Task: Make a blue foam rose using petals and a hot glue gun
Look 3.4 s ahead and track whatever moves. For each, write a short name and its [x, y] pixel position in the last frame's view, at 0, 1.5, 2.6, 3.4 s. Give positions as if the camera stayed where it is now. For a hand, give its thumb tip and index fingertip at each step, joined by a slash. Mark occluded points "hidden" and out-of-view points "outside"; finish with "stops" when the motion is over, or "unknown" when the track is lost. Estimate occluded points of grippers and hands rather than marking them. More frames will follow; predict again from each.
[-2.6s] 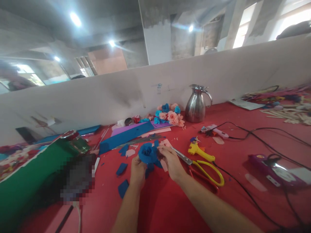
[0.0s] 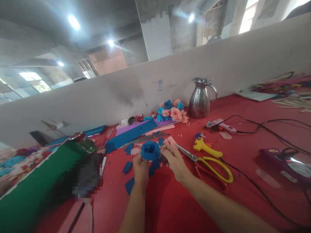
right hand: [161, 150]/[161, 154] [159, 152]/[159, 163] [157, 154]/[157, 162] [162, 147]/[163, 156]

